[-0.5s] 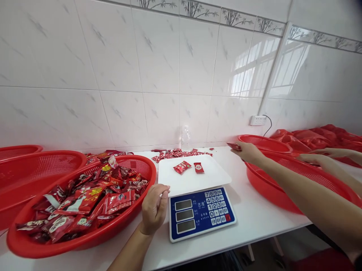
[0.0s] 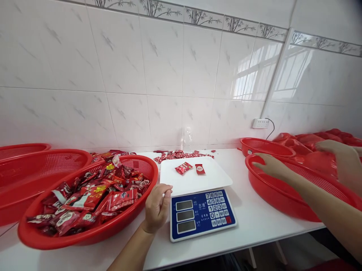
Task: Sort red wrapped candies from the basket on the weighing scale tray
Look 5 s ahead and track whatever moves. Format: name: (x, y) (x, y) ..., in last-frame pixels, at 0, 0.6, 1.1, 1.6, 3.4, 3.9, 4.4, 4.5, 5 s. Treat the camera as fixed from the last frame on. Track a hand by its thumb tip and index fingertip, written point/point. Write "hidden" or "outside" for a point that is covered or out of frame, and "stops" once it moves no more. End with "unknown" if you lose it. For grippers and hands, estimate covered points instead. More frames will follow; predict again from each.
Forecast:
red wrapped candy: (183, 168) (176, 172) (204, 158) hidden hidden hidden hidden hidden hidden
left hand: (167, 193)/(172, 189) (167, 194)/(172, 190) (168, 195)/(173, 192) (170, 195)/(175, 192) (77, 200)/(88, 190) (82, 196)/(87, 194) (101, 198)/(98, 188) (102, 196)/(102, 186) (135, 206)/(139, 190)

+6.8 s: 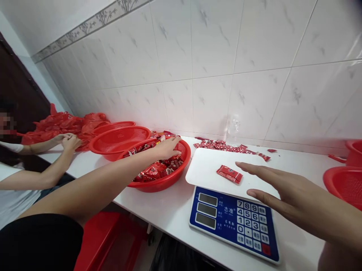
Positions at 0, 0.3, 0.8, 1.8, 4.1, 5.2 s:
left hand: (179, 152)/(180, 143) (174, 172)/(171, 165) unknown
right hand: (252, 192)/(238, 163) (250, 193)/(235, 166) (250, 194)/(235, 167) (232, 190)/(220, 169) (282, 141)/(298, 130) (250, 159)/(246, 144)

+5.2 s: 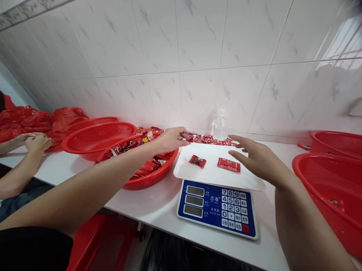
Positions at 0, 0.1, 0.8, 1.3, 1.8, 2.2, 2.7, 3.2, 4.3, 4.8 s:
rectangular red candy packet: (229, 165) (229, 165) (226, 163) (221, 164) (221, 164) (221, 164) (221, 164) (221, 164) hidden hidden
handful of red candies: (186, 136) (199, 141) (213, 154) (211, 155) (211, 155) (211, 155) (211, 155) (211, 155) hidden hidden
red and white wrapped candy: hidden hidden hidden hidden hidden hidden (155, 146) (193, 155) hidden hidden
left hand: (189, 144)/(189, 139) (202, 149)/(204, 143) (213, 169)/(211, 152) (171, 149)/(174, 146) (165, 165)/(168, 156) (159, 161)/(168, 151) (152, 149)/(158, 144) (195, 153)/(194, 142) (162, 125)/(161, 124) unknown
right hand: (233, 151)/(229, 137) (232, 152)/(229, 138) (228, 170)/(219, 159) (225, 165)/(221, 153) (224, 166)/(219, 154) (225, 166)/(219, 153) (225, 165)/(221, 152) (226, 163)/(222, 151) (238, 161)/(236, 148) unknown

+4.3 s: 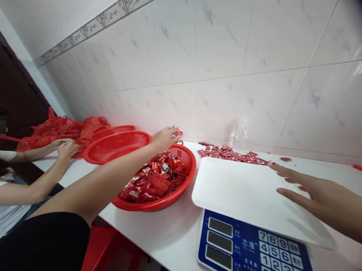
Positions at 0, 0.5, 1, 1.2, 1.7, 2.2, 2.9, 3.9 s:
pair of red snack packets: hidden hidden hidden hidden hidden hidden (217, 165) (242, 189)

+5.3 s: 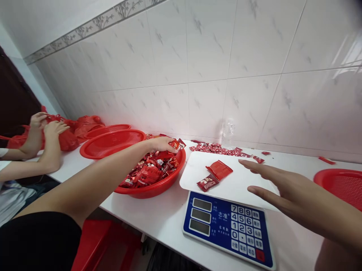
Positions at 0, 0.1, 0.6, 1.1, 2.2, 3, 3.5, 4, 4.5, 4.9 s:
red and yellow candy packets: (176, 145) (184, 148) (204, 169) (221, 178) (197, 153) hidden hidden hidden hidden hidden
dark red candy with white label: hidden hidden hidden hidden hidden (167, 165) (177, 156) (192, 169) hidden hidden
left hand: (178, 153)/(178, 150) (187, 157)/(187, 154) (220, 165)/(210, 155) (223, 169)/(220, 158) (198, 200)/(201, 190) (181, 200)/(188, 190) (184, 183)/(182, 177) (186, 168)/(190, 168) (184, 166)/(187, 158) (186, 167)/(188, 157)
right hand: (253, 189)/(240, 162) (252, 188)/(240, 161) (255, 187)/(243, 158) (253, 184)/(240, 157) (202, 156)/(197, 148) (169, 168)/(171, 168) (176, 162)/(184, 164) (194, 175)/(202, 177) (200, 185)/(205, 159) (204, 176)/(204, 163)

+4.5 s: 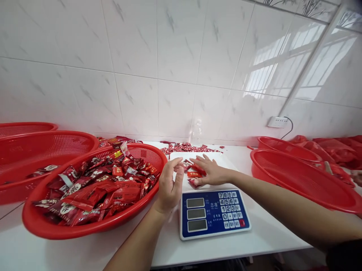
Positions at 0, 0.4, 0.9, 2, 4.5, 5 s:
bunch of red and orange candies: (194, 174) (193, 169) (208, 153) hidden hidden hidden
left hand: (181, 170)/(182, 160) (182, 170)/(182, 159) (181, 170)/(180, 159) (180, 169)/(181, 159) (153, 184)/(157, 181) (162, 155)/(160, 153)
right hand: (194, 187)/(190, 161) (192, 177)/(188, 165) (209, 155)/(204, 147) (218, 166)/(214, 156) unknown

